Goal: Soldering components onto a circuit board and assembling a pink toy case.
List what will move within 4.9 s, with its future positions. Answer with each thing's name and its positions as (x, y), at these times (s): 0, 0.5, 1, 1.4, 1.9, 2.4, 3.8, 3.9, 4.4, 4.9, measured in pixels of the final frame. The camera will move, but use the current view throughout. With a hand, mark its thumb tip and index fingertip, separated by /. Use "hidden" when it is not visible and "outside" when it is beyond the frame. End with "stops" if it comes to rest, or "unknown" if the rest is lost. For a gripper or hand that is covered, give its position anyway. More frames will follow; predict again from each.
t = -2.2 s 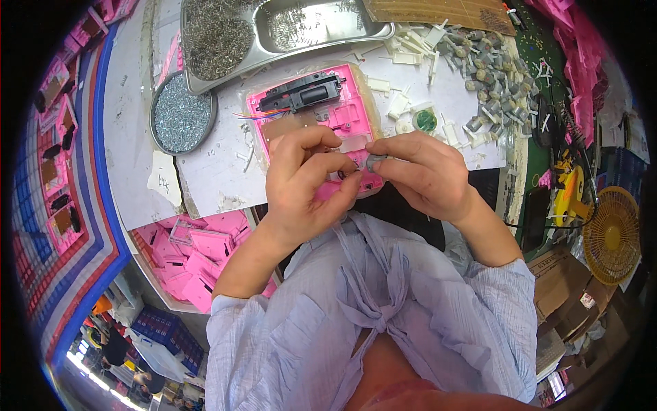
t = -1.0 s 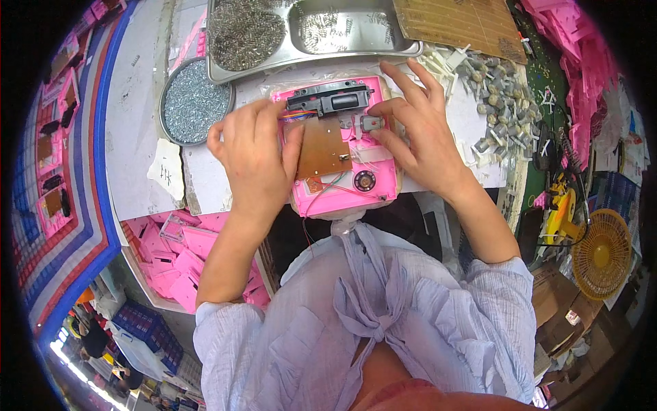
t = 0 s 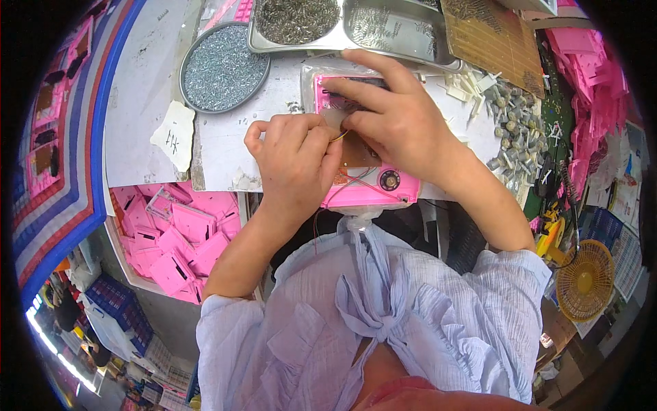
thin coloured wires: (341, 133) (344, 128) (338, 125) (339, 130) (336, 132) (343, 147) (385, 110) (385, 110) (383, 117) (356, 120)
left hand: (333, 143)/(331, 136) (327, 139)/(324, 132) (322, 136)/(320, 130) (329, 142)/(327, 133) (324, 145)/(319, 136) (315, 133)/(309, 125) (361, 138)/(367, 121) (353, 145)/(362, 127) (356, 132)/(363, 116) (347, 132)/(351, 110)
right hand: (358, 129)/(354, 120) (371, 129)/(370, 119) (361, 124)/(360, 114) (357, 126)/(352, 113) (360, 129)/(357, 116) (373, 144)/(362, 131) (402, 119)/(402, 105) (407, 120)/(406, 107) (396, 134)/(397, 121) (360, 130)/(363, 121)

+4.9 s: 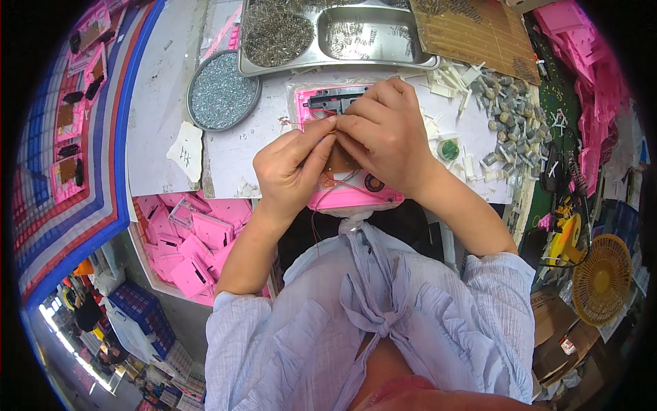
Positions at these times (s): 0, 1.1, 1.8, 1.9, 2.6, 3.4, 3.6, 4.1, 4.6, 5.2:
black-handled soldering iron: hidden hidden (557, 235) (546, 233) (452, 175) (453, 176) (455, 176) (454, 187) (452, 188) (444, 194)
thin coloured wires: (335, 127) (369, 128) (376, 126) (379, 126) (384, 126) (384, 126) (385, 126) hidden hidden hidden
left hand: (331, 140)/(331, 119) (358, 126)/(360, 121) (369, 136)/(367, 127) (371, 135)/(369, 126) (372, 133)/(375, 123) (372, 134)/(375, 122) (374, 134)/(375, 123) (372, 144)/(377, 132) (375, 147)/(382, 133) (377, 146)/(382, 134)
right hand: (342, 136)/(344, 128) (516, 171)/(526, 167) (559, 254)/(562, 239) (546, 242)/(551, 227) (438, 176)/(447, 157) (437, 177)/(449, 158) (440, 177)/(452, 158) (438, 187)/(449, 169) (436, 190)/(447, 171) (428, 192)/(437, 177)

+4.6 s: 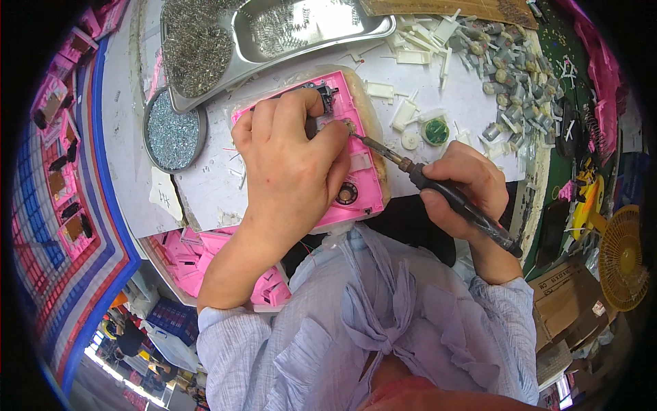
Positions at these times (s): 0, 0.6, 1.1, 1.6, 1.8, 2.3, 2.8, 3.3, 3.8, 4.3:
black-handled soldering iron: (439, 187) (431, 195) (441, 195) (451, 195) (453, 194) (460, 178) (385, 111) (305, 92) (298, 93) (337, 131)
thin coloured wires: hidden hidden hidden hidden hidden (275, 136) (306, 134) (279, 123) (278, 122) (303, 132)
left hand: (337, 150)/(340, 134) (340, 149)/(340, 135) (340, 151)/(339, 138) (336, 148)/(339, 132) (337, 147)/(337, 136) (262, 168)/(246, 150) (284, 130)/(285, 122) (278, 129)/(288, 119) (279, 130)/(287, 123) (291, 135)/(283, 133)
right hand: (420, 190)/(429, 167) (411, 194)/(416, 178) (421, 191)/(432, 175) (430, 192)/(441, 174) (432, 189)/(443, 171) (446, 178)/(460, 155) (351, 149)/(358, 77) (289, 121)/(261, 63) (292, 125)/(254, 74) (328, 157)/(308, 129)

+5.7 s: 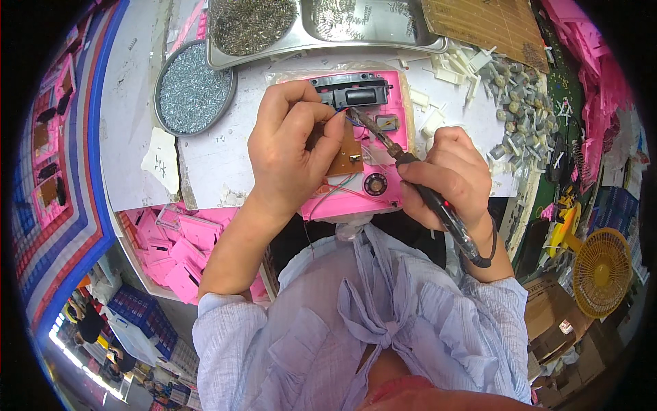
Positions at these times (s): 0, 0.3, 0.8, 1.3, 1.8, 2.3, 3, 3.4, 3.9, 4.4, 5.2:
black-handled soldering iron: (419, 178) (425, 182) (428, 180) (448, 179) (431, 175) (428, 173) (429, 173) (428, 172) (447, 182) (455, 181) (400, 124)
thin coloured wires: (348, 113) (349, 115) (348, 113) (359, 126) (355, 121) (356, 121) (357, 119) (357, 118) (357, 116) (350, 119) (337, 118)
left hand: (338, 116)/(328, 113) (339, 115)/(328, 115) (335, 116)/(328, 110) (343, 130)/(335, 127) (341, 127)/(330, 128) (342, 123)/(332, 127) (343, 122)/(333, 126) (345, 122)/(335, 126) (343, 121)/(333, 125) (341, 130)/(332, 121) (363, 152)/(358, 144)
right hand: (404, 177)/(403, 168) (409, 181)/(409, 170) (414, 181)/(416, 170) (422, 175)/(435, 162) (409, 172)/(413, 158) (406, 170)/(408, 156) (408, 169)/(409, 156) (407, 167)/(408, 155) (425, 179)/(432, 166) (435, 177)/(444, 165) (379, 145)/(381, 99)

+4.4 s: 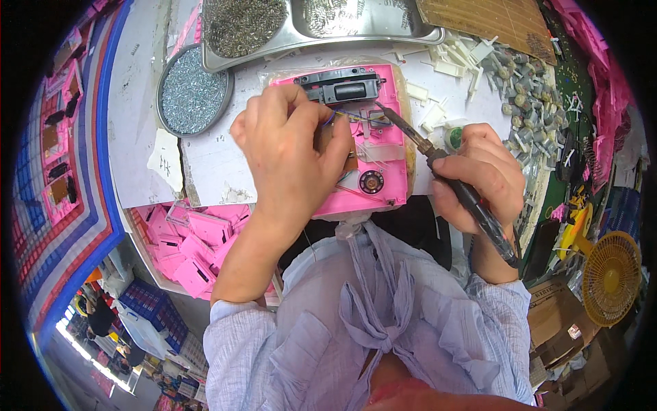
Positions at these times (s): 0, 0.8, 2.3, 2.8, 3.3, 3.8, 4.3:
black-handled soldering iron: (452, 178) (394, 119) (455, 214) (469, 214) (465, 216) (460, 220) (462, 222)
thin coloured wires: (344, 115) (329, 115) stops
left hand: (336, 127)/(326, 118) (360, 148)/(355, 141) (365, 173)/(368, 164) (362, 173)/(370, 163) (357, 178)/(369, 168) (375, 181)/(378, 169) (380, 185)/(387, 176)
right hand: (432, 173)/(439, 161) (374, 141)/(370, 94) (436, 215)/(436, 203) (456, 220)/(458, 204) (449, 222)/(452, 208) (441, 223)/(442, 209) (436, 218)/(434, 206)

